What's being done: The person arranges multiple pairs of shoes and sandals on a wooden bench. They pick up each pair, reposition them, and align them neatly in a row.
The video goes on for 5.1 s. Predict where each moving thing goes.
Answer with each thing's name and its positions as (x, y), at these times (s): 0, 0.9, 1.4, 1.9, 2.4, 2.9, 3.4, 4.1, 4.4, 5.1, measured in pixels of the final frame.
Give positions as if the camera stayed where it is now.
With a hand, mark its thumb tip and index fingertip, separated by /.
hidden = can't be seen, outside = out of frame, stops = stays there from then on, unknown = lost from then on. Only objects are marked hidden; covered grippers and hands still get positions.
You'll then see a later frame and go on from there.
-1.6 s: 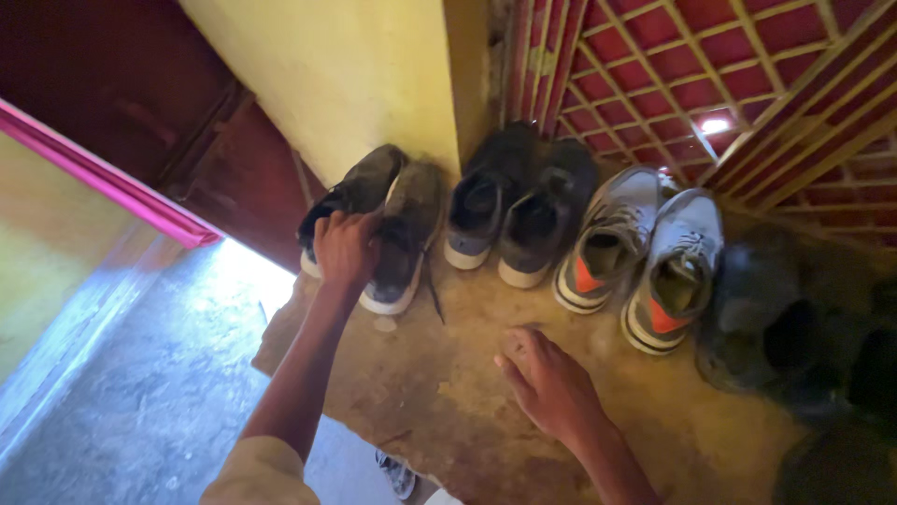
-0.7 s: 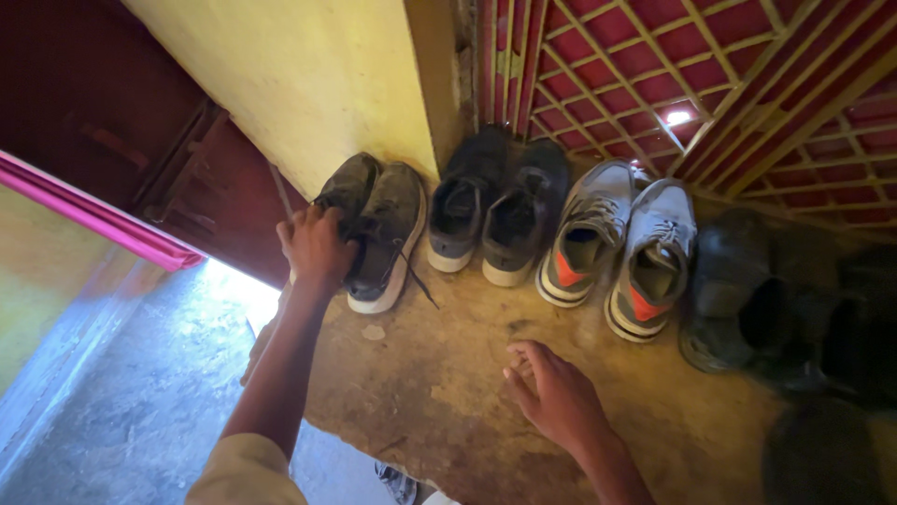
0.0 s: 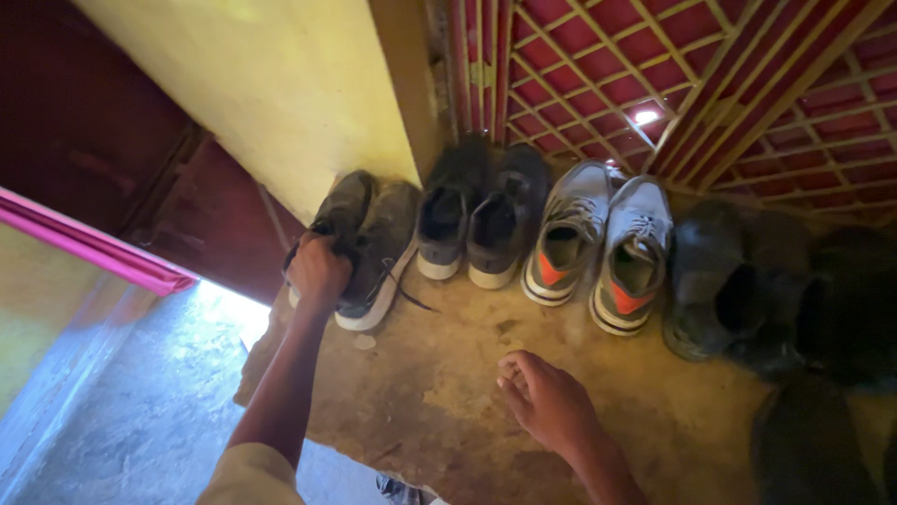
black slip-on shoe: (806, 449) (806, 449) (806, 449) (806, 449) (813, 485) (782, 467) (764, 468) (574, 425) (516, 413) (417, 369)
left hand: (335, 254)/(336, 238) (486, 296)/(469, 261) (672, 429)/(677, 414) outside outside/(738, 476) outside/(726, 489) (734, 501)/(699, 473) (545, 439)/(534, 424) (481, 424)/(476, 408) (377, 378)/(375, 369)
right hand: (500, 384)/(508, 367) (623, 432)/(628, 420) outside/(815, 504) outside outside outside/(861, 504) outside/(830, 483) (597, 458)/(619, 420) (534, 442)/(554, 409) (450, 405)/(462, 375)

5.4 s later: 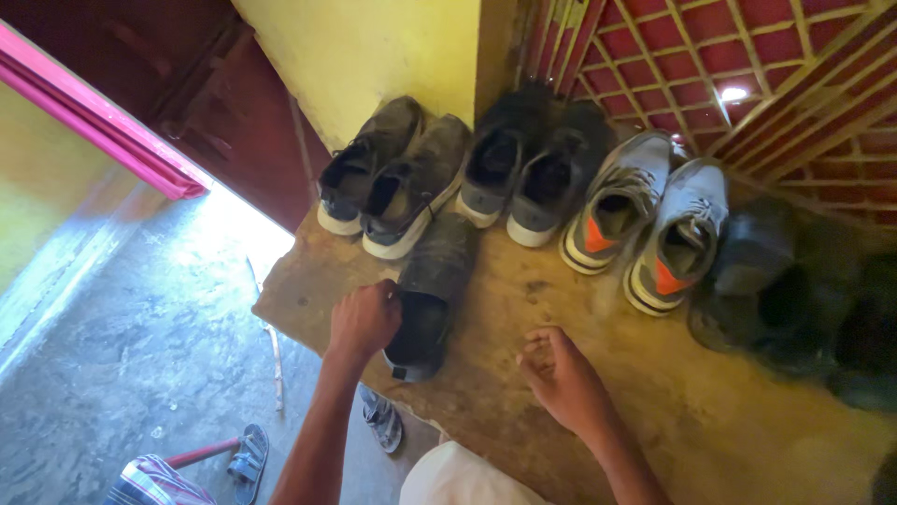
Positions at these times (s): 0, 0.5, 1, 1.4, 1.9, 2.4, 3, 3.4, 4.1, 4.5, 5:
black slip-on shoe: outside outside outside outside outside outside (776, 472) (704, 436) (598, 377) stops
left hand: (394, 299)/(395, 292) (435, 282)/(436, 268) (654, 378)/(659, 368) (734, 424)/(743, 410) outside outside (778, 498)/(808, 477) (683, 447)/(710, 429) (582, 389)/(599, 376) (609, 390)/(618, 376) (611, 391)/(618, 381)
right hand: (519, 362)/(530, 345) (602, 375)/(612, 357) (758, 479)/(761, 467) outside outside outside outside/(832, 490) (725, 461)/(740, 440) (624, 410)/(631, 377) (618, 408)/(637, 367) (616, 405)/(634, 367)

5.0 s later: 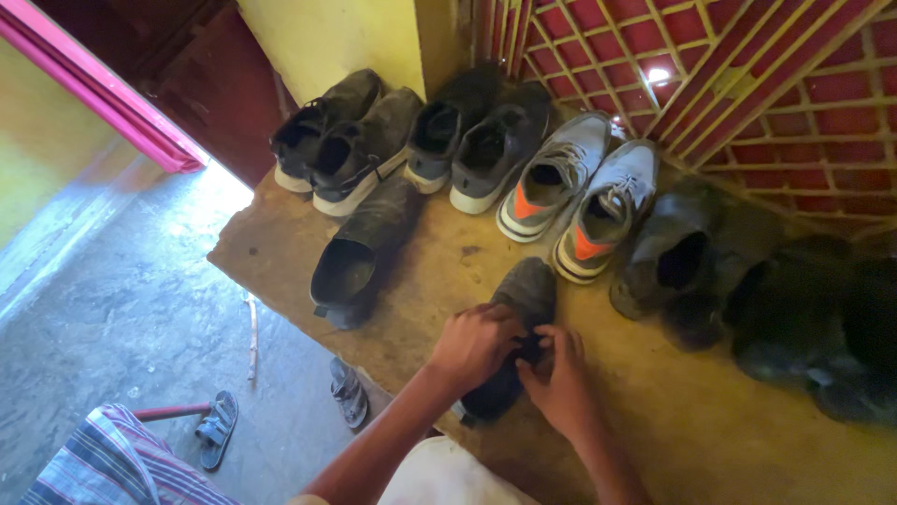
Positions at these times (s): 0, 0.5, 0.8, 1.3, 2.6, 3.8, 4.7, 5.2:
black slip-on shoe: (510, 337) (508, 341) (480, 321) (425, 271) (434, 277) stops
black ankle boot: (858, 344) (858, 344) (858, 344) (858, 344) (858, 344) outside outside outside
left hand: (511, 344)/(518, 336) (509, 343)/(519, 339) (469, 323)/(486, 309) (415, 266)/(427, 253) (623, 432)/(635, 415) outside outside outside
right hand: (522, 363)/(541, 327) (520, 362)/(543, 334) (501, 358)/(523, 329) (486, 359)/(507, 311) (599, 418)/(589, 420) (864, 439)/(893, 423) (832, 433)/(862, 410) (819, 426)/(858, 404)

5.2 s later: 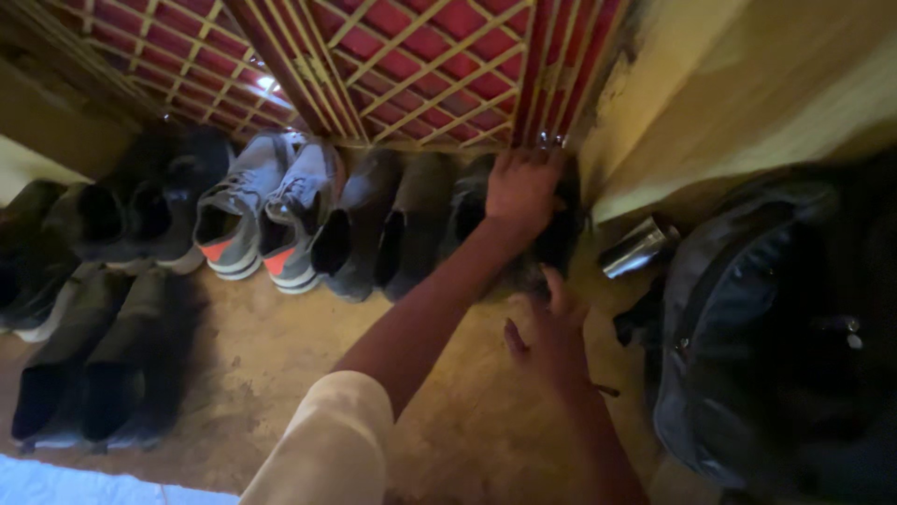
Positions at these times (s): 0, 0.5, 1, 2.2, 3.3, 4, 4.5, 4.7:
left hand: (558, 201)/(558, 154) (518, 246)/(510, 204) (426, 321)/(412, 290) (309, 340)/(303, 320) (461, 350)/(459, 337) (452, 331)/(450, 323) (416, 351)/(414, 342) (394, 365)/(390, 358)
right hand: (508, 325)/(520, 293) (512, 322)/(521, 295) (513, 321)/(518, 293) (524, 316)/(529, 305) (519, 325)/(523, 320) (526, 316)/(530, 308) (536, 280)/(550, 244) (535, 273)/(544, 243)

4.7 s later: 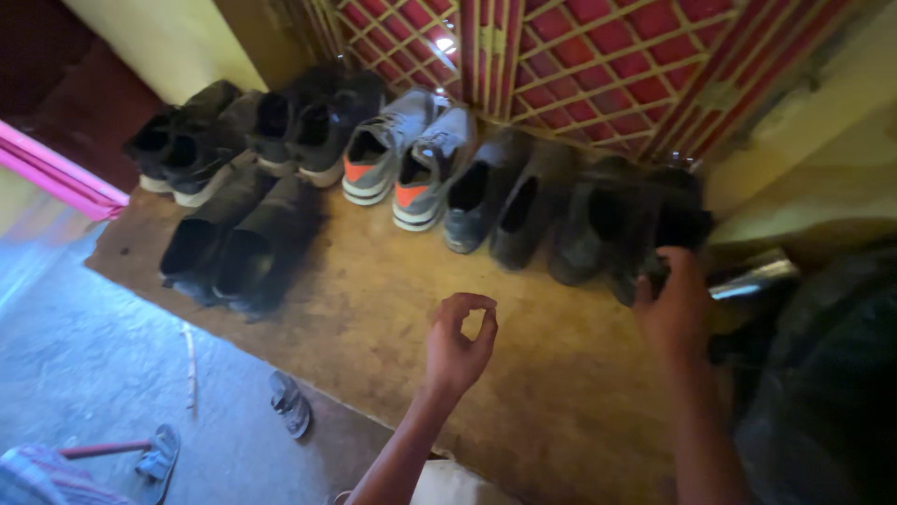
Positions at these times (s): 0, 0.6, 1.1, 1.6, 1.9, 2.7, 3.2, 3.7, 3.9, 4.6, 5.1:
left hand: (489, 313)/(488, 305) (433, 287)/(432, 279) (421, 266)/(422, 258) (440, 274)/(441, 265) (455, 307)/(457, 298) (464, 282)/(464, 273) (467, 255)/(468, 248) (459, 254)/(458, 245) (459, 251)/(458, 242) (467, 225)/(472, 204) (492, 227)/(496, 210)
right hand: (641, 278)/(662, 251) (634, 281)/(659, 274) (630, 310)/(646, 288) (627, 305)/(644, 281) (629, 286)/(647, 268) (626, 295)/(647, 276) (629, 299)/(642, 291) (630, 284)/(638, 276) (632, 286)/(650, 275) (653, 311)/(670, 302) (627, 294)/(652, 279)

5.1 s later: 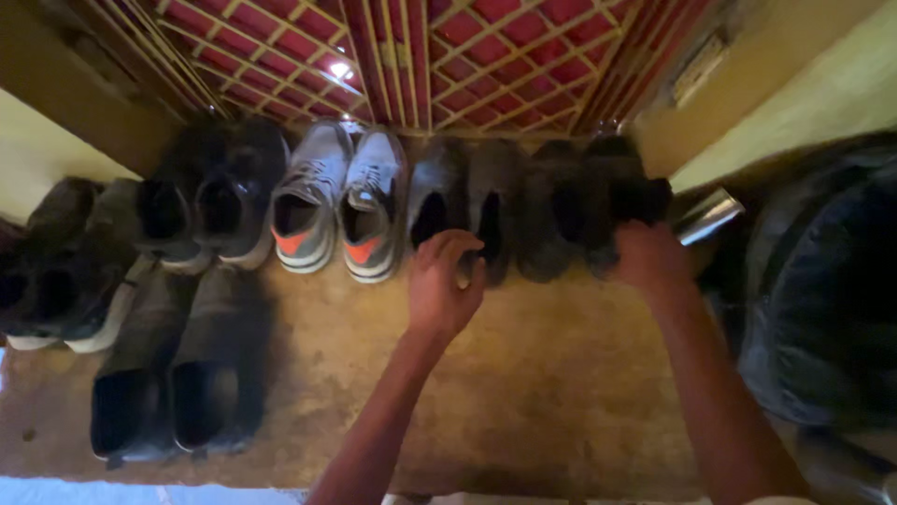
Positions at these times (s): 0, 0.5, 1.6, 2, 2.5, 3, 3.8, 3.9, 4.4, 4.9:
pair of dark lace-up sneakers with white soles: (70, 267) (70, 267) (70, 267) (70, 267) (70, 267) (70, 267) (52, 263) (61, 263) outside (233, 315)
black slip-on shoe: (220, 362) (220, 362) (220, 362) (220, 362) (220, 362) (167, 375) (129, 379) (137, 394) stops
black ankle boot: (622, 199) (630, 243) (604, 200) (606, 198) (597, 211) stops
black ankle boot: (552, 210) (551, 229) (537, 204) (544, 208) (533, 216) stops
left hand: (476, 262)/(474, 245) (521, 278)/(522, 261) (553, 249)/(547, 243) (575, 260)/(562, 224) (343, 326)/(336, 309) (86, 401)/(50, 376) (42, 283)/(18, 284) (44, 278)/(27, 283) outside (207, 359)/(197, 360)
right hand: (607, 265)/(623, 243) (633, 302)/(644, 266) (598, 259)/(603, 232) (582, 261)/(625, 210) (450, 341)/(466, 321) (188, 385)/(223, 374) (195, 382)/(221, 377) (216, 381)/(244, 381) (231, 352)/(270, 345) (300, 362)/(325, 305)

